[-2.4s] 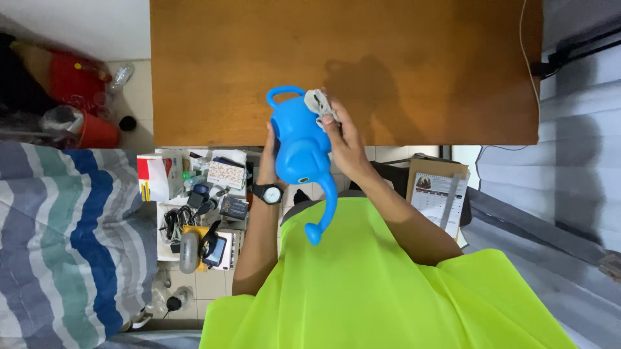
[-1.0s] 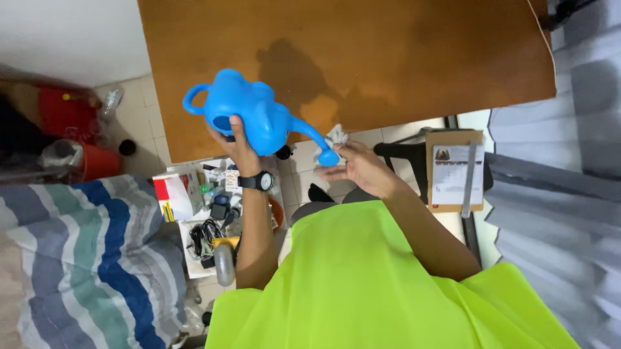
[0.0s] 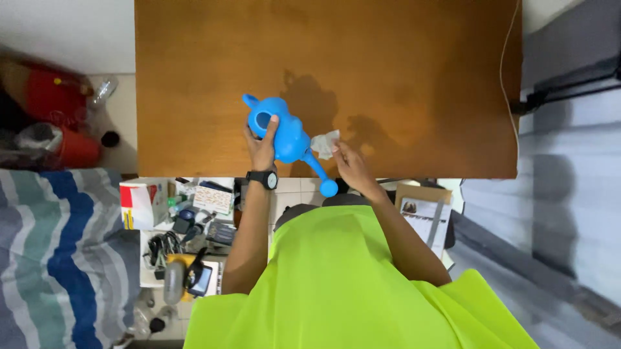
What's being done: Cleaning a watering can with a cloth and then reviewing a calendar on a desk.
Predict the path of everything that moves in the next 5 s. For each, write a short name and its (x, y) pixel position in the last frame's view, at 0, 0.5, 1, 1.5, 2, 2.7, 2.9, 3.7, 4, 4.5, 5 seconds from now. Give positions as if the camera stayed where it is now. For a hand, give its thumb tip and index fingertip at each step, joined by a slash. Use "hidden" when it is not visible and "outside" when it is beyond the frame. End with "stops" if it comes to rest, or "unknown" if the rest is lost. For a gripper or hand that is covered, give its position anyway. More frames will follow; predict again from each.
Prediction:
blue elephant watering can: (281, 132) (295, 97) (285, 41) (273, 14) (270, 1) (267, 12) stops
left hand: (276, 114)/(249, 115) (286, 68)/(261, 80) (276, 43)/(264, 45) (261, 8)/(249, 8) (261, 27)/(255, 28) (293, 162)/(295, 157) (313, 194)/(312, 190) (327, 258)/(327, 251) (341, 270)/(341, 264) (390, 263)/(388, 252) (402, 257)/(400, 243)
right hand: (333, 150)/(333, 142) (329, 163)/(327, 147) (282, 100)/(287, 86) (261, 67)/(267, 56) (261, 61)/(265, 31) (325, 157)/(320, 147) (342, 193)/(338, 187) (377, 289)/(378, 284) (394, 296)/(394, 291) (416, 263)/(422, 262) (418, 262)/(418, 265)

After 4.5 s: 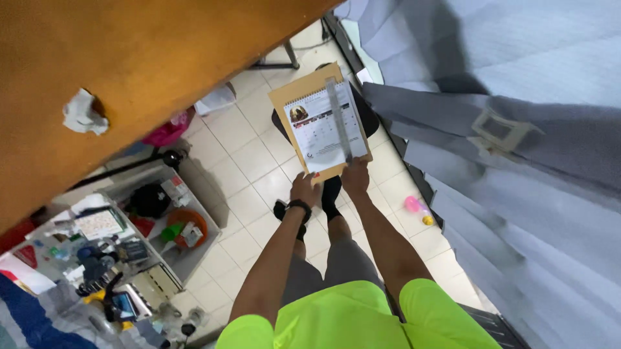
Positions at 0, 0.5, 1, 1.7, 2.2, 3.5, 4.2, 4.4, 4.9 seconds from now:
crumpled white cloth: (84, 112) (84, 112) (84, 112) (84, 112) (84, 104) outside outside outside outside
metal ruler: (340, 120) (340, 120) (273, 165) (54, 178) (8, 150) outside outside outside outside
left hand: (317, 184)/(313, 172) (331, 169)/(325, 154) (275, 160)/(273, 156) (36, 190)/(35, 192) outside outside outside outside outside
right hand: (345, 167)/(353, 162) (349, 165)/(350, 168) (301, 212)/(301, 214) (135, 193)/(139, 193) (90, 122)/(79, 104) outside outside outside outside

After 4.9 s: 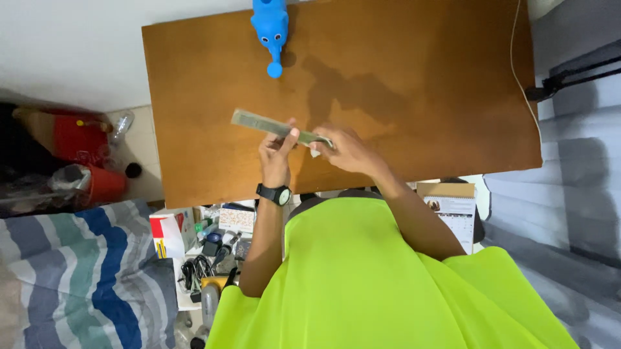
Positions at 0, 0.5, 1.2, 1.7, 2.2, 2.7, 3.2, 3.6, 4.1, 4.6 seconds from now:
crumpled white cloth: (316, 147) (301, 123) (330, 119) (332, 125) (330, 136) (348, 154) (303, 110) (349, 143) (347, 134) (350, 129)
metal ruler: (286, 131) (347, 132) (292, 128) (297, 127) (339, 153) (295, 133) (348, 133) (295, 128) (321, 126) (290, 118)
left hand: (298, 131)/(292, 121) (300, 134)/(295, 124) (288, 125)/(292, 121) (313, 129)/(315, 125) (314, 133)/(311, 134) (250, 115)/(249, 117) (289, 113)/(287, 116) (249, 111)/(250, 115) (303, 113)/(292, 117) (301, 120)/(291, 117)
right hand: (315, 146)/(311, 140) (315, 150)/(296, 126) (339, 136)/(326, 119) (322, 135)/(317, 116) (315, 151)/(315, 138) (346, 160)/(344, 155) (310, 130)/(300, 111) (347, 148)/(342, 141) (353, 146)/(340, 133) (359, 136)/(351, 122)

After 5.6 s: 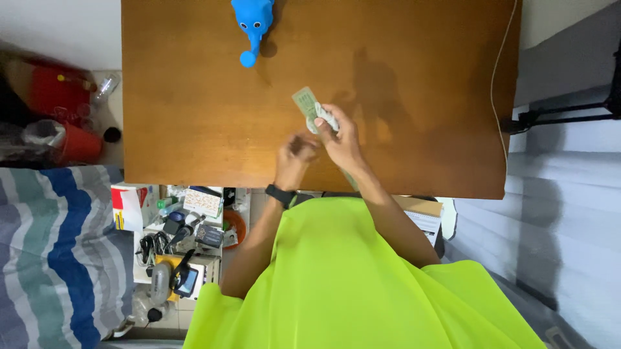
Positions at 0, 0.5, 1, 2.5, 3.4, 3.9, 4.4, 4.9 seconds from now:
crumpled white cloth: (324, 118) (320, 143) (332, 130) (316, 146) (319, 139) stops
metal ruler: (326, 138) (297, 133) (289, 128) (270, 124) (252, 98) outside outside outside
left hand: (314, 144)/(312, 136) (266, 108)/(267, 116) (263, 104)/(263, 114) (250, 98)/(235, 87) (205, 52)/(211, 55) (249, 48)/(249, 42) (250, 8)/outside (255, 16)/outside
right hand: (315, 121)/(318, 107) (316, 143)/(310, 131) (332, 132)/(328, 116) (295, 148)/(289, 126) (270, 121)/(271, 111) (246, 5)/outside outside outside

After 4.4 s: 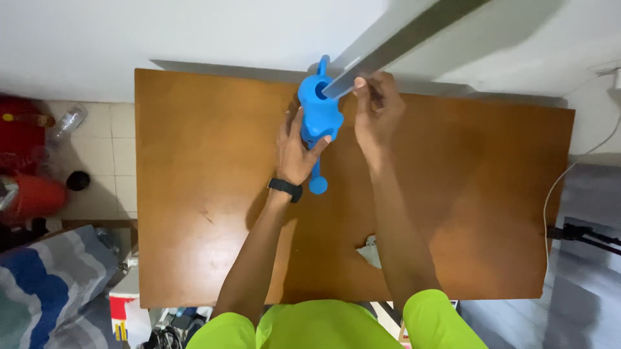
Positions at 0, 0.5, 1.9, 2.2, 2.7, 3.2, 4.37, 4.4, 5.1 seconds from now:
metal ruler: (403, 41) (376, 39) (332, 58) (332, 58) hidden hidden hidden hidden hidden
spiral-bound desk calendar: (390, 318) (390, 318) (390, 318) (390, 318) (390, 318) (390, 318) (437, 308) (437, 309) (439, 319)
left hand: (329, 135)/(301, 105) (328, 137)/(304, 104) outside outside outside outside (404, 313)/(391, 297) (404, 313)/(392, 298) (396, 306)/(389, 302)
right hand: (363, 81)/(363, 79) (349, 75)/(349, 78) (360, 217)/(355, 212) (364, 271)/(358, 267) (410, 340)/(404, 334) outside (432, 313)/(442, 310) (432, 312)/(442, 310) (445, 318)/(447, 317)

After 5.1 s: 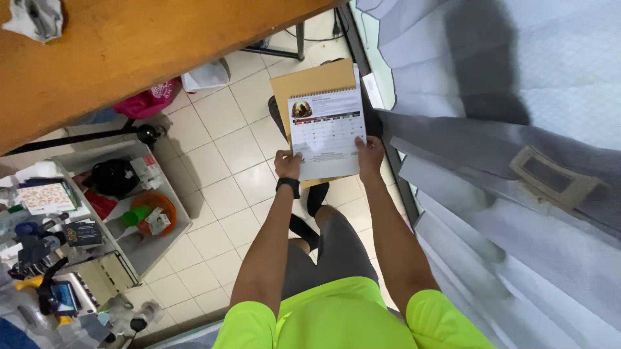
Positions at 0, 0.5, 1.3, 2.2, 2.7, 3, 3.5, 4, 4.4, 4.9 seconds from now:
crumpled white cloth: (35, 17) (35, 17) (35, 17) outside outside outside outside outside outside outside
spiral-bound desk calendar: (327, 134) (277, 161) outside outside outside outside outside outside outside outside
left hand: (301, 154)/(293, 153) (259, 173)/(254, 167) outside outside outside outside outside outside outside outside
right hand: (356, 138)/(362, 137) (323, 154)/(331, 145) (38, 124)/(60, 114) outside outside outside outside outside outside outside

